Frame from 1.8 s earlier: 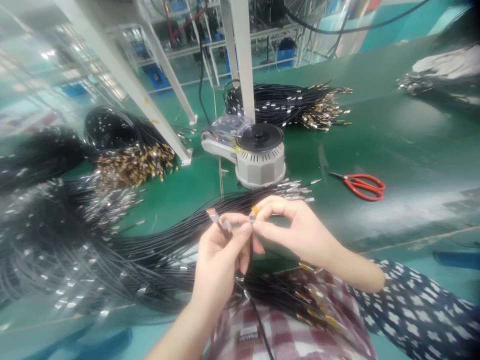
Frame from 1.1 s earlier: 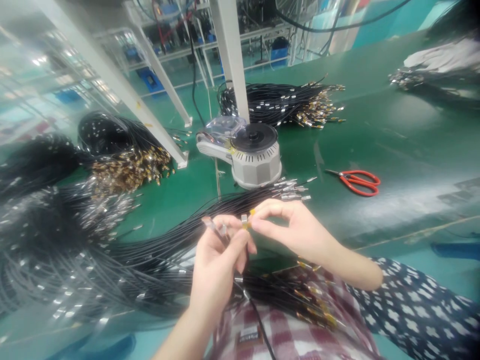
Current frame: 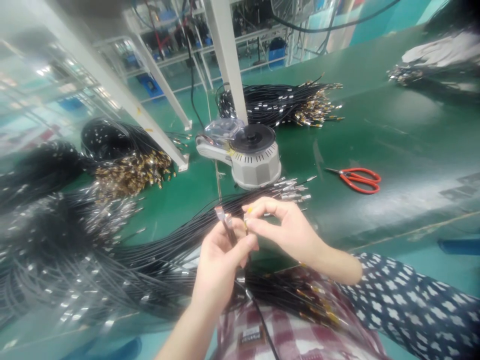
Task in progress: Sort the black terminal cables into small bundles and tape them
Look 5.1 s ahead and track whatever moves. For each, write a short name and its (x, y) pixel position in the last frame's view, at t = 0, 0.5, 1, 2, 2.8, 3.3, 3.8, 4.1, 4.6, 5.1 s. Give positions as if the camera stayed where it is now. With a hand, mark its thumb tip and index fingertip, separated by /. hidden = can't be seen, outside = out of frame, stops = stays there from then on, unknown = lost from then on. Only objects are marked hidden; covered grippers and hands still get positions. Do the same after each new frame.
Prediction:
black cable with metal terminal: (247, 230) (246, 235) (249, 222) (244, 249) (245, 246) (240, 219) (245, 221) (243, 221) (238, 222) (238, 223)
black cable with metal terminal: (226, 226) (209, 228) (238, 217) (222, 210) (231, 210) (227, 209) (227, 211) stops
black cable with metal terminal: (233, 234) (222, 239) (220, 235) (216, 226) (226, 220) (224, 222) (225, 226) (224, 226) (225, 228) (222, 225)
piece of yellow tape: (249, 211) (245, 211) (247, 197) (253, 214) hidden hidden (244, 219) (243, 218) (237, 218) (238, 221)
left hand: (254, 231)/(249, 234) (253, 231)/(250, 244) (255, 227)/(257, 233) (247, 221)/(241, 224) (250, 225)/(246, 230) (245, 219)/(241, 213) (249, 225)/(243, 214) (248, 222)/(244, 215) (249, 225)/(238, 227) (245, 222)/(243, 232)
right hand: (249, 223)/(252, 229) (246, 230)/(249, 229) (249, 207)/(249, 215) (266, 193)/(256, 204) (253, 222)/(254, 227) (249, 217)/(255, 223) (247, 219)/(254, 223) (247, 217)/(253, 223) (244, 217)/(246, 223) (237, 217)/(245, 222)

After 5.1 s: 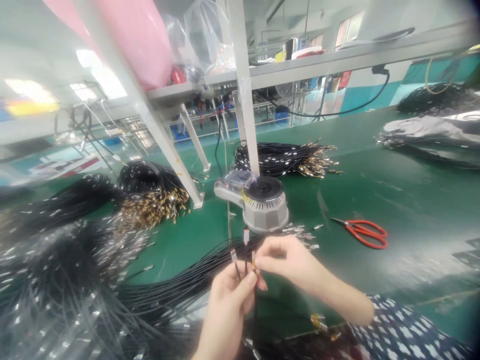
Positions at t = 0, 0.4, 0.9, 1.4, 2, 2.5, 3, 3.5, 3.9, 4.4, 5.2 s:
black cable with metal terminal: (253, 268) (253, 269) (255, 277) (275, 287) (271, 268) hidden hidden hidden hidden hidden hidden
black cable with metal terminal: (246, 256) (249, 255) (246, 261) (259, 258) (220, 251) (180, 259) (239, 259) (247, 260) (262, 276) (245, 259) (248, 268)
black cable with metal terminal: (238, 269) (243, 272) (239, 275) (245, 273) (211, 267) (169, 277) (228, 274) (245, 261) (257, 277) (242, 262) (244, 268)
piece of yellow tape: (253, 266) (260, 268) (269, 270) (277, 273) hidden hidden hidden hidden hidden hidden hidden
left hand: (260, 268)/(257, 279) (262, 269)/(258, 276) (260, 271)/(258, 284) (266, 269)/(270, 273) (228, 254)/(238, 267) (193, 262)/(206, 269) (248, 265)/(256, 279) (256, 263)/(264, 278) (265, 282)/(267, 308) (254, 264)/(260, 276) (254, 271)/(263, 283)
right hand: (253, 262)/(260, 268) (256, 264)/(261, 268) (254, 269)/(259, 274) (260, 238)/(257, 242) (277, 301)/(275, 309) (272, 281)/(274, 275) (249, 220)/(245, 215) (250, 259)/(240, 243) (255, 258)/(252, 259) (249, 214)/(246, 213) (252, 195)/(245, 196)

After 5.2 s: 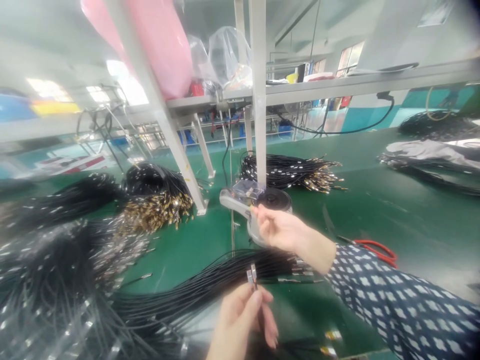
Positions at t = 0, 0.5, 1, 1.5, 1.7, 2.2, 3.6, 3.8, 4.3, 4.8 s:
black cable with metal terminal: (255, 283) (248, 274) (255, 285) (256, 280) (256, 278) (262, 284) (263, 284) (259, 281) stops
black cable with metal terminal: (251, 283) (244, 274) (250, 286) (253, 286) (248, 285) (253, 290) (239, 291) stops
piece of yellow tape: (253, 210) (279, 272) (278, 274) (277, 275) (277, 275) (266, 282) (263, 278) (260, 273) (258, 275) (259, 278)
left hand: (262, 288)/(270, 301) (256, 280)/(262, 292) (276, 294)/(271, 307) (268, 283)/(264, 287) (262, 282)/(262, 281) (267, 289)/(264, 268) (263, 285)/(254, 282) (264, 283)/(256, 291) (263, 283)/(255, 292) (266, 285)/(259, 294)
right hand: (260, 206)/(254, 206) (270, 248)/(277, 306) (262, 268)/(283, 330) (274, 289)/(280, 297) (276, 278)/(281, 285) (266, 281)/(272, 289) (264, 277)/(271, 284) (265, 272)/(262, 277) (261, 275)/(265, 282) (259, 277)/(266, 286)

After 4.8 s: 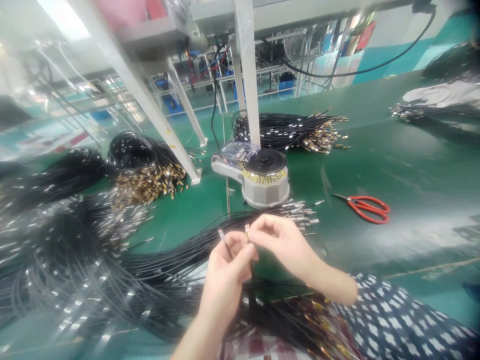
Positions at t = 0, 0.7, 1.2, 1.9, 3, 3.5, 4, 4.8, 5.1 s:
black cable with metal terminal: (248, 239) (273, 256) hidden hidden hidden hidden hidden hidden hidden
black cable with metal terminal: (227, 247) (243, 258) (251, 245) (251, 242) (255, 249) (255, 250) (256, 251) (253, 248) (252, 247)
piece of yellow tape: hidden hidden hidden (286, 166) (259, 246) (257, 247) (257, 246) (254, 245) (253, 243)
left hand: (254, 242)/(249, 249) (267, 257)/(267, 259) (254, 239)/(262, 252) (256, 242)/(266, 248) (260, 254)/(253, 237) (261, 254)/(254, 237) (262, 254)/(256, 239) (262, 251)/(252, 256) (259, 247)/(250, 256)
right hand: (248, 235)/(254, 242) (270, 247)/(267, 248) (288, 164)/(288, 175) (287, 161)/(287, 166) (262, 244)/(269, 251) (260, 246)/(268, 251) stops

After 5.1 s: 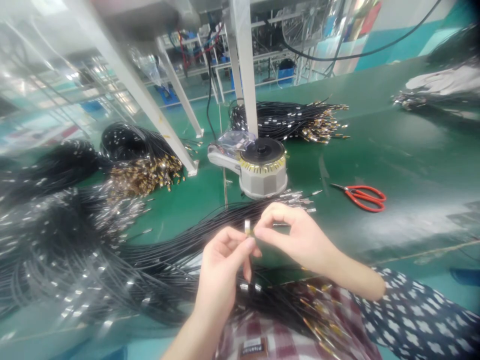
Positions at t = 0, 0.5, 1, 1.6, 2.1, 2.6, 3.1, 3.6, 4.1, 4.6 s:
black cable with metal terminal: (248, 236) (250, 237) (253, 238) (254, 238) (250, 239) (250, 236) (252, 235) (253, 239) (284, 270) hidden
left hand: (255, 236)/(246, 245) (253, 239)/(249, 227) (256, 242)/(254, 227) (257, 241)/(255, 227) (247, 230)/(253, 228) (256, 237)/(251, 244) (256, 236)/(255, 244) (257, 239)/(254, 246) (278, 254)/(277, 253) (234, 223)/(238, 214)
right hand: (257, 232)/(262, 240) (257, 235)/(262, 242) (258, 234)/(264, 241) (258, 233)/(264, 238) (258, 230)/(261, 236) (256, 229)/(258, 235) (254, 230)/(259, 234) (252, 236)/(256, 236) (289, 195)/(287, 196) (298, 267)/(286, 269)

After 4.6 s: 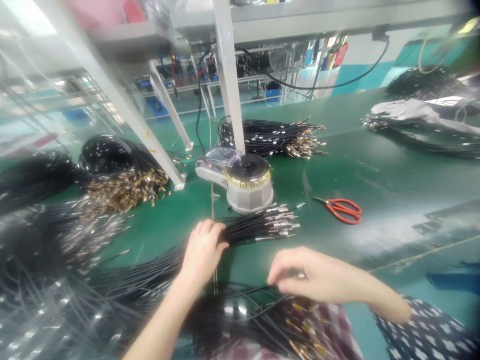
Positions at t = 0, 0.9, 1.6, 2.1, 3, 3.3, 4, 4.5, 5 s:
small bundle of black cables: (221, 236) (212, 232) (203, 215) (125, 252) (125, 199) (214, 207) (181, 237) (224, 239) (186, 204)
left hand: (221, 240)/(226, 230) (212, 234)/(202, 238) (193, 224)/(191, 226) (103, 209)/(102, 238) (147, 191)/(155, 210) (215, 213)/(215, 204) (177, 256)/(176, 256) (218, 252)/(224, 252) (202, 217)/(193, 223)
right hand: (283, 286)/(272, 289) (293, 292)/(278, 288) (286, 283)/(275, 280) (277, 284)/(263, 283) (255, 254)/(250, 255) (268, 268)/(263, 268) (276, 281)/(268, 282) (270, 298)/(257, 295) (277, 295)/(264, 291)

